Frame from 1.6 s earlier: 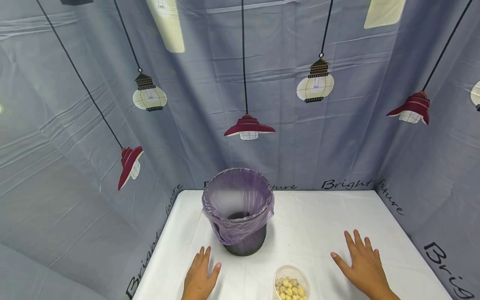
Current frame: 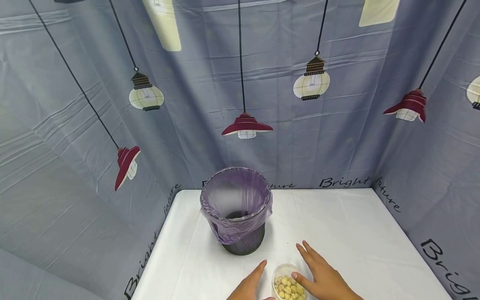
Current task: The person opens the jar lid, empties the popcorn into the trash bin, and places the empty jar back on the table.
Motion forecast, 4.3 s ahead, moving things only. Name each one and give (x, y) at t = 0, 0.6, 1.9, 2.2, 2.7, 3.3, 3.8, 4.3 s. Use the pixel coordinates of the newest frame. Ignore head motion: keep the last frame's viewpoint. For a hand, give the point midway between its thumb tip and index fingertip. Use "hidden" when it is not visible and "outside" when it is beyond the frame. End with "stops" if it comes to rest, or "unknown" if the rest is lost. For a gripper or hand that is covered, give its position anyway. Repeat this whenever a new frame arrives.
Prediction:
clear plastic jar: (289, 285) (286, 285) (283, 287) (282, 284) stops
clear round jar lid: (289, 282) (289, 281) (290, 280) (291, 274) (292, 269) (294, 272) stops
yellow popcorn: (289, 289) (287, 289) (286, 289) (284, 285) (279, 283) stops
left hand: (276, 278) (286, 285) (290, 284) (289, 279) (290, 274) (291, 276) (291, 277) (290, 280)
right hand: (300, 258) (292, 268) (289, 277) (291, 270) (292, 264) (293, 267) (294, 270) (294, 274)

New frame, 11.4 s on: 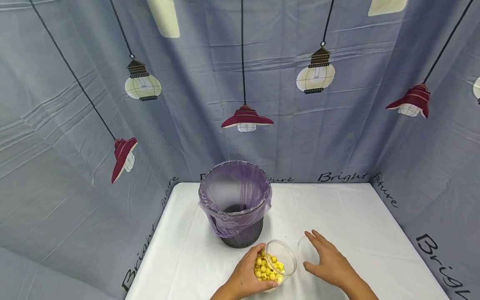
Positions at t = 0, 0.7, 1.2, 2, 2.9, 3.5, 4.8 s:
clear plastic jar: (274, 265) (274, 264) (275, 265) (273, 265) (262, 266) (232, 260) (179, 187)
clear round jar lid: (311, 253) (329, 247) (329, 249) (334, 249) stops
yellow popcorn: (269, 268) (269, 268) (269, 269) (268, 270) (258, 270) (229, 265) (179, 194)
left hand: (277, 263) (278, 263) (278, 263) (276, 264) (265, 264) (234, 258) (181, 189)
right hand: (310, 248) (330, 243) (328, 247) (315, 214) (265, 183) stops

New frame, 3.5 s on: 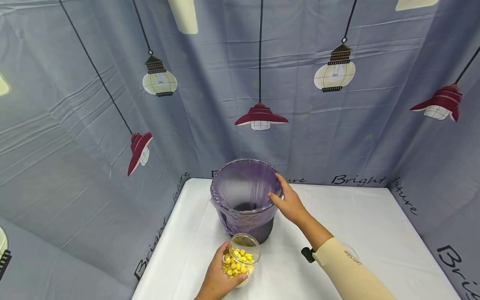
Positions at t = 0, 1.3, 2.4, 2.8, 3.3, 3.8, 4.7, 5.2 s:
clear plastic jar: (241, 258) (192, 183) (218, 180) (221, 178) (228, 170) (229, 169) (229, 168) (229, 181)
yellow popcorn: (238, 262) (191, 190) (221, 185) (223, 185) (237, 187) (254, 235) stops
left hand: (243, 256) (193, 185) (227, 182) (230, 183) (235, 176) (234, 175) (235, 175) (239, 188)

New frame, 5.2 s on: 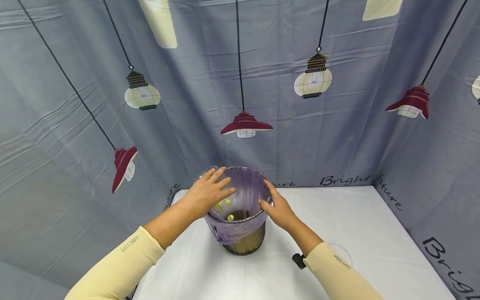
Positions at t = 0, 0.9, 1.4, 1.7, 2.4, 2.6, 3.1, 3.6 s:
clear plastic jar: (216, 190) (204, 183) (184, 201) (186, 222) (234, 278) (248, 282) (267, 280) (274, 283)
left hand: (226, 197) (207, 186) (186, 203) (187, 224) (233, 275) (247, 279) (266, 279) (275, 281)

